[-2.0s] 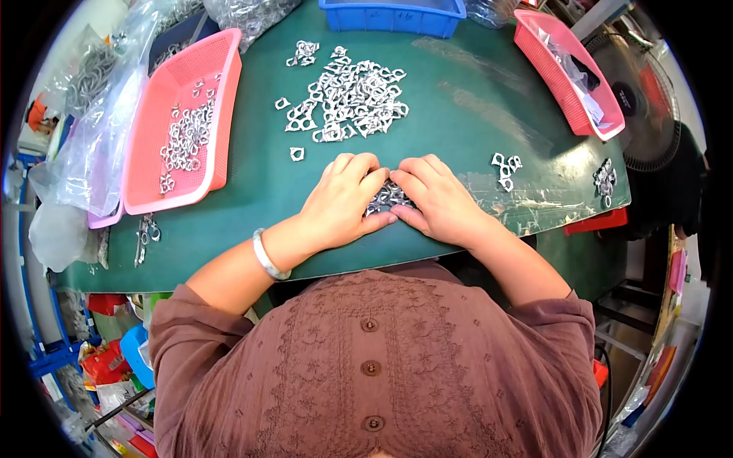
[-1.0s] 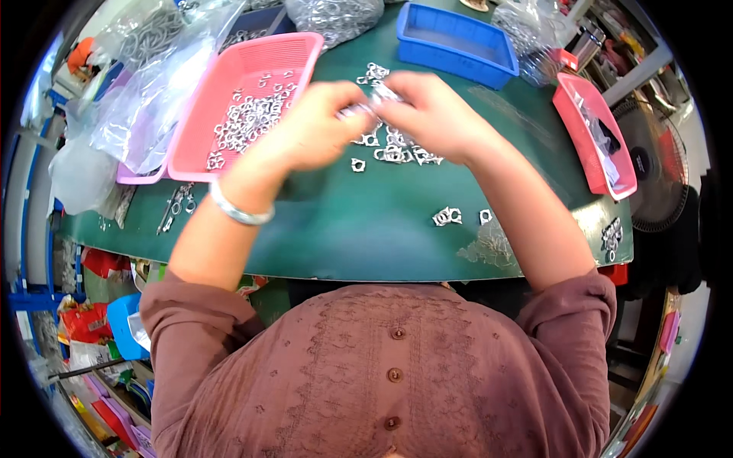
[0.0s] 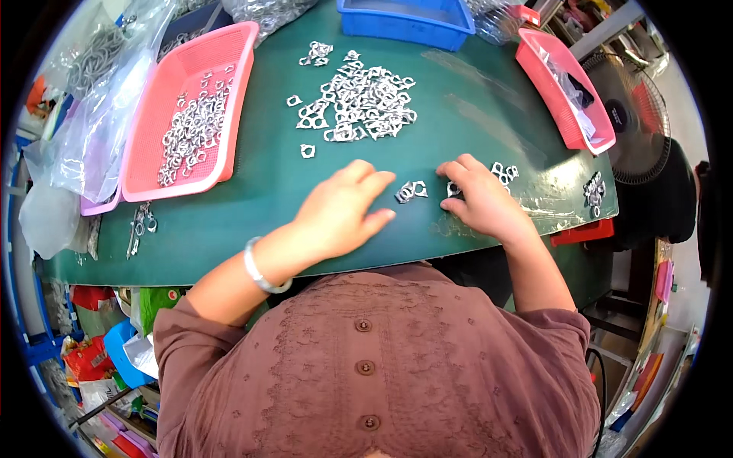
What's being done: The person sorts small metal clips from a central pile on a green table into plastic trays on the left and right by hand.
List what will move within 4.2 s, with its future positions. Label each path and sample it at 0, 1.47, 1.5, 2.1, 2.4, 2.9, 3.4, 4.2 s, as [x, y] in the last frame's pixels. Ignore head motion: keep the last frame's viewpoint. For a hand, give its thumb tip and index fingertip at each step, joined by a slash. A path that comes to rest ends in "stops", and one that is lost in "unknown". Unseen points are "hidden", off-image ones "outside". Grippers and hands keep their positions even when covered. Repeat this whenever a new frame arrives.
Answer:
small bunch of metal clips: [410, 191] [338, 165] [321, 157] hidden hidden hidden hidden hidden
large pile of metal clips: [364, 102] [364, 102] [364, 102] [355, 113] [374, 144] [370, 127] stops
small cluster of metal clips: [317, 53] [317, 53] [317, 53] [326, 54] [346, 69] hidden hidden hidden
left hand: [387, 212]/[390, 178] [321, 133]/[341, 139] [304, 129]/[322, 135] [344, 46]/[338, 30] [356, 78]/[352, 64] [354, 182]/[372, 153] [360, 195]/[368, 180] [360, 179]/[366, 167]
right hand: [444, 204]/[440, 174] [370, 144]/[365, 126] [370, 126]/[367, 110] [347, 128]/[337, 97] [381, 172]/[362, 137] [405, 189]/[397, 164] [394, 176]/[394, 159] [391, 168]/[395, 159]

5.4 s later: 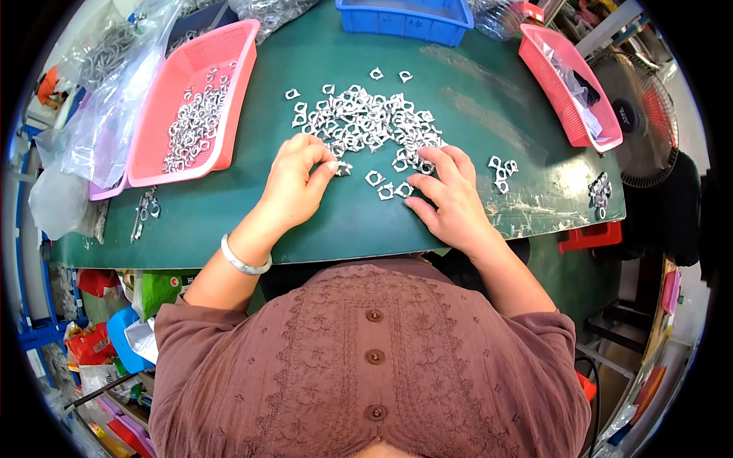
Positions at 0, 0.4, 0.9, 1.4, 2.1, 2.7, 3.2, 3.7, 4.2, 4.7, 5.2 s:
silver metal clip: [374, 177] [374, 177] [374, 177] [372, 176] [343, 192] stops
silver metal clip: [341, 168] [351, 196] [351, 196] [353, 200] [344, 208] stops
silver metal clip: hidden [342, 169] [342, 169] [342, 169] [331, 165] [337, 181] [335, 182] [339, 183] [333, 186] stops
left hand: [330, 165]/[327, 162] [338, 186]/[338, 185] [324, 185]/[329, 181] [351, 205]/[356, 189] [321, 178]/[324, 168] [324, 191]/[329, 184] [323, 190]/[327, 173] [329, 187]/[331, 176] [321, 178]/[310, 183] [306, 158]/[310, 148] [307, 164]/[311, 153]
right hand: [412, 202]/[413, 184] [406, 199]/[402, 185] [397, 195]/[392, 187] [381, 187]/[375, 173] [367, 184]/[363, 181] [379, 178]/[371, 171] [363, 188]/[356, 182] [370, 190]/[370, 185] [375, 186]/[362, 180] [353, 194]/[342, 182] [330, 196]/[335, 188]

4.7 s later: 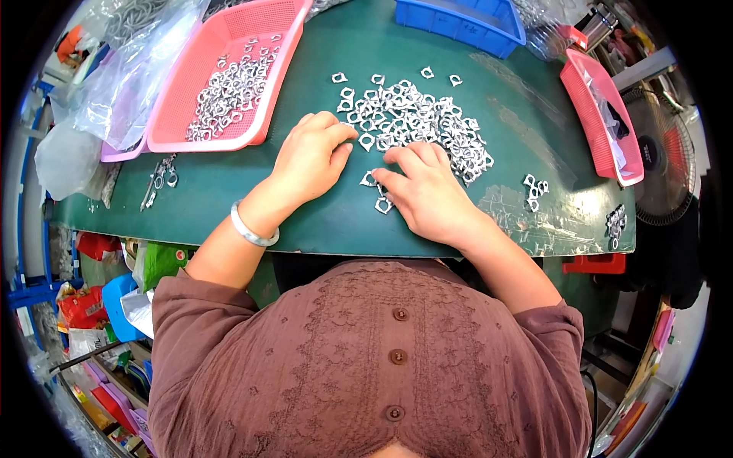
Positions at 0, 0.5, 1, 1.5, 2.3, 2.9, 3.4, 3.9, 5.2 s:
silver metal clip: [368, 179] [365, 181] [531, 183] hidden hidden hidden hidden hidden hidden
left hand: [345, 145]/[351, 136] [344, 152]/[351, 141] [359, 157]/[363, 132] [364, 161]/[366, 141] [373, 147]/[372, 140] [372, 150]/[378, 145] [373, 151]/[379, 147] [373, 153]/[381, 149] [368, 173]/[376, 159]
right hand: [391, 189]/[380, 176] [365, 188]/[371, 181] [521, 172]/[524, 167] [505, 174]/[509, 160] [424, 145]/[421, 143] [414, 156]/[412, 154] [414, 160]/[411, 154] [415, 164]/[410, 159] [414, 175]/[411, 171]

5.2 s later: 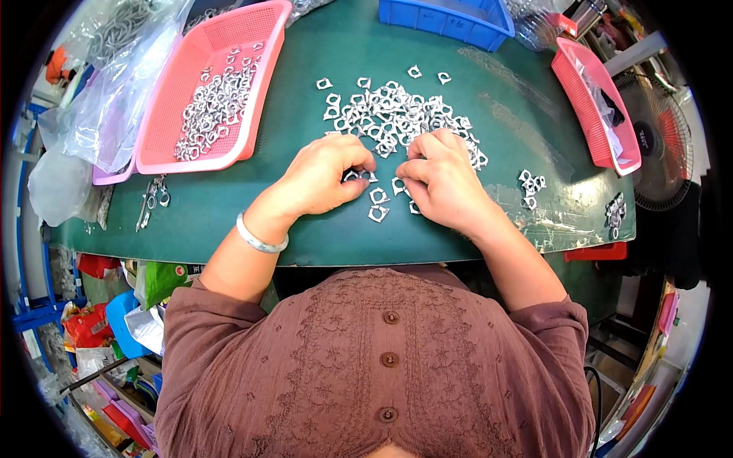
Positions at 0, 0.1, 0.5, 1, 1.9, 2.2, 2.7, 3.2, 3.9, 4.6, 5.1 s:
left hand: [359, 180]/[366, 165] [362, 183]/[369, 172] [361, 156]/[367, 148] [364, 165]/[373, 156] [360, 165]/[380, 152] [361, 164]/[384, 150] [357, 165]/[381, 158] [360, 167]/[385, 161] [399, 186]/[413, 172] [412, 201]/[425, 189] [430, 162]/[431, 155]
right hand: [406, 179]/[403, 175] [403, 176]/[400, 170] [391, 153]/[391, 145] [404, 146]/[395, 140] [409, 143]/[408, 144] [420, 161]/[418, 162] [412, 172]/[412, 166] [433, 180]/[424, 176] [443, 192]/[438, 177] [451, 194]/[449, 184] [447, 178]/[450, 163]

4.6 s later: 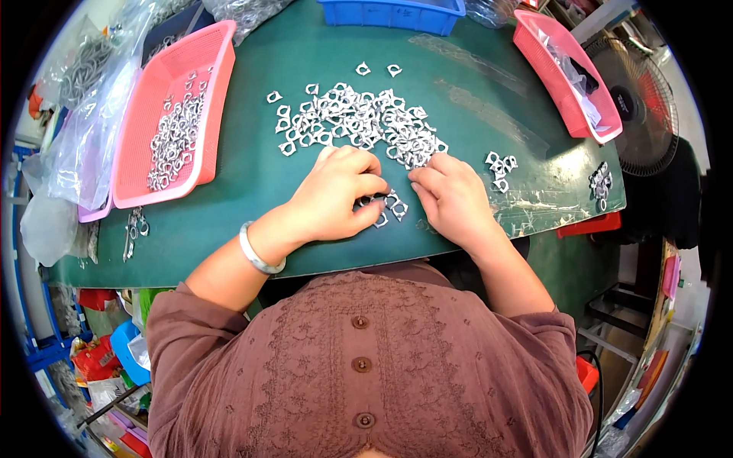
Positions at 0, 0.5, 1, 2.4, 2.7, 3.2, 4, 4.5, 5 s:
silver metal clip: hidden hidden [400, 158] [399, 181] [397, 185] [405, 177] hidden hidden hidden
silver metal clip: hidden hidden hidden hidden hidden hidden [414, 176] [404, 182] [400, 193]
left hand: [374, 200]/[386, 186] [390, 158]/[389, 151] [388, 162]/[385, 153] [372, 178]/[382, 167] [392, 189]/[390, 178] [389, 177]/[386, 177] [368, 174]/[381, 172] [370, 174]/[389, 170] [371, 186]/[399, 187]
right hand: [414, 187]/[411, 178] [410, 171]/[409, 156] [410, 171]/[409, 158] [401, 193]/[404, 178] [402, 187]/[404, 178] [413, 182]/[408, 167] [436, 190]/[432, 181] [423, 203]/[414, 193] [426, 180]/[434, 167]

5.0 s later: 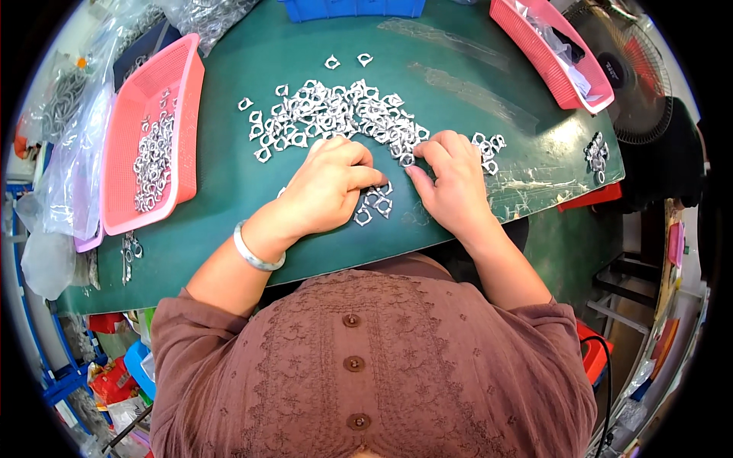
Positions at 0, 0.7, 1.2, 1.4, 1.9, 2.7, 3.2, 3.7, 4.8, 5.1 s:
silver metal clip: [407, 159] [404, 164] [382, 169] [382, 171] [382, 167] [382, 171] [375, 165] [375, 166] [369, 171] hidden
left hand: [354, 182]/[382, 181] [366, 175]/[379, 166] [372, 162]/[375, 172] [373, 163]/[374, 177] [375, 164]/[375, 172] [377, 164]/[374, 181] [370, 150]/[367, 171] [369, 154]/[360, 162] [364, 162]/[363, 162] [370, 173]/[372, 168]
right hand: [410, 170]/[417, 155] [408, 174]/[416, 169] [387, 190]/[390, 179] [388, 185]/[388, 178] [389, 176]/[386, 174] [391, 174]/[384, 175] [381, 178]/[375, 176] [373, 183]/[374, 179] [424, 151]/[419, 143] [409, 162]/[412, 144]

